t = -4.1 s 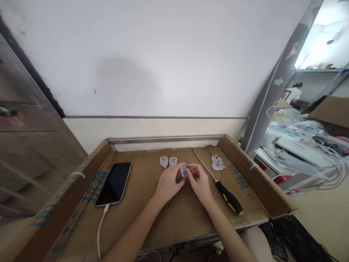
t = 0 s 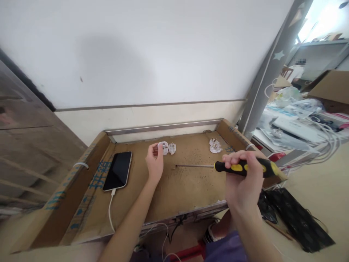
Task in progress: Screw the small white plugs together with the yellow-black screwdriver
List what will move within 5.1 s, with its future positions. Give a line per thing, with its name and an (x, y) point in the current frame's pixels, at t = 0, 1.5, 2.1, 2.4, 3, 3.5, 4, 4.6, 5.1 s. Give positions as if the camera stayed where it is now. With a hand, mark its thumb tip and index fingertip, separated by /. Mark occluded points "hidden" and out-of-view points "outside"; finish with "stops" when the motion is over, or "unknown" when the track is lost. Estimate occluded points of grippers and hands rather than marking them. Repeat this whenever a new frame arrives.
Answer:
yellow-black screwdriver: (224, 167) (270, 171) (255, 169) (248, 172) (232, 144) (217, 138) (215, 141) (210, 140) (202, 132)
small white plug: (163, 148) (187, 170) stops
left hand: (160, 145)/(160, 145) (183, 163)/(186, 159) (185, 163)/(186, 164) (187, 165)/(186, 165) (189, 166)/(186, 167) (190, 168)/(187, 165) (190, 170)/(187, 167) stops
right hand: (249, 152)/(247, 161) outside/(341, 174) (325, 154)/(317, 166) (331, 162)/(306, 172) (267, 103)/(262, 122) (225, 93)/(229, 115) (220, 98)/(226, 117) (210, 101)/(214, 115) (199, 111)/(199, 96)

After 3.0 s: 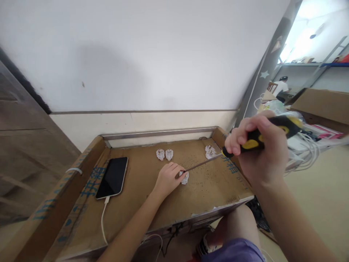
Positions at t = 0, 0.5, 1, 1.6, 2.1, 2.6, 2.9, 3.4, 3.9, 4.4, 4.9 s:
yellow-black screwdriver: (229, 151) (217, 145) (215, 147) (210, 147) (202, 139) (199, 141) (200, 140) (198, 138) (201, 143) (202, 142) (194, 138)
left hand: (186, 171)/(184, 173) (188, 174)/(184, 171) (187, 176)/(184, 173) (185, 175)/(185, 174) (187, 177)/(184, 173) stops
right hand: (257, 117)/(254, 132) (224, 108)/(227, 125) (220, 111)/(224, 127) (211, 113)/(213, 125) (200, 120)/(200, 107) (191, 128)/(205, 118) (198, 127)/(201, 119) (198, 135)/(195, 120) (194, 131)/(209, 117) (195, 133)/(202, 119) (192, 130)/(189, 115)

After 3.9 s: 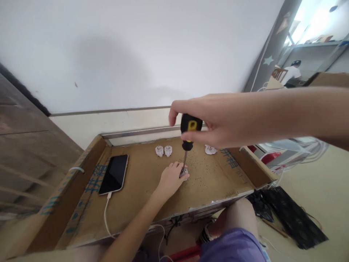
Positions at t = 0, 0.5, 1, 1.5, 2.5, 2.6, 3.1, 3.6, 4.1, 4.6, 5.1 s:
yellow-black screwdriver: (188, 144) (190, 142) (184, 138) (190, 136) (187, 140) (188, 144) (191, 140) (190, 141) (187, 146) (186, 143) (185, 148)
right hand: (179, 132)/(195, 116) (183, 133)/(189, 118) (181, 129)/(180, 113) (187, 126)/(181, 110) (183, 135)/(175, 118) (187, 138)/(176, 122) (190, 136)/(179, 117) (183, 132)/(180, 117) (186, 140)/(176, 124) (184, 140)/(169, 121) (180, 139)/(176, 129)

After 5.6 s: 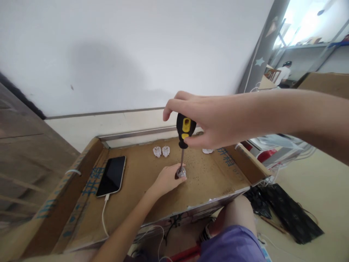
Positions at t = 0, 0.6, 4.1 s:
yellow-black screwdriver: (183, 143) (183, 143) (220, 184)
small white plug: (182, 173) (180, 173) (170, 148)
small white plug: (208, 151) (208, 151) (177, 162)
right hand: (181, 140)/(170, 125) (177, 137)/(173, 119) (286, 215)/(264, 212)

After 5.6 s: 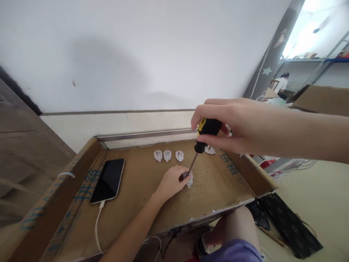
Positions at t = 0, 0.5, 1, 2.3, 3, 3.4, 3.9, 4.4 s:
right hand: (206, 140)/(196, 132) (209, 140)/(202, 124) (213, 139)/(196, 127) unknown

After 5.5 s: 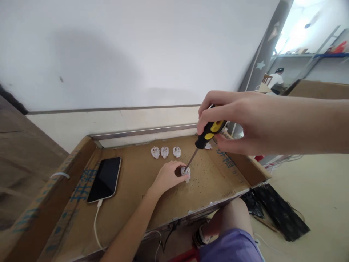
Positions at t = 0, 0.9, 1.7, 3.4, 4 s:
yellow-black screwdriver: (201, 142) (201, 141) (206, 135) hidden (212, 167)
left hand: (188, 175)/(185, 168) (188, 176)/(185, 168) (187, 172)/(185, 167) (175, 162)/(176, 158) (170, 161)/(172, 157)
right hand: (217, 138)/(200, 137) (215, 135)/(199, 136) (223, 124)/(207, 123) unknown

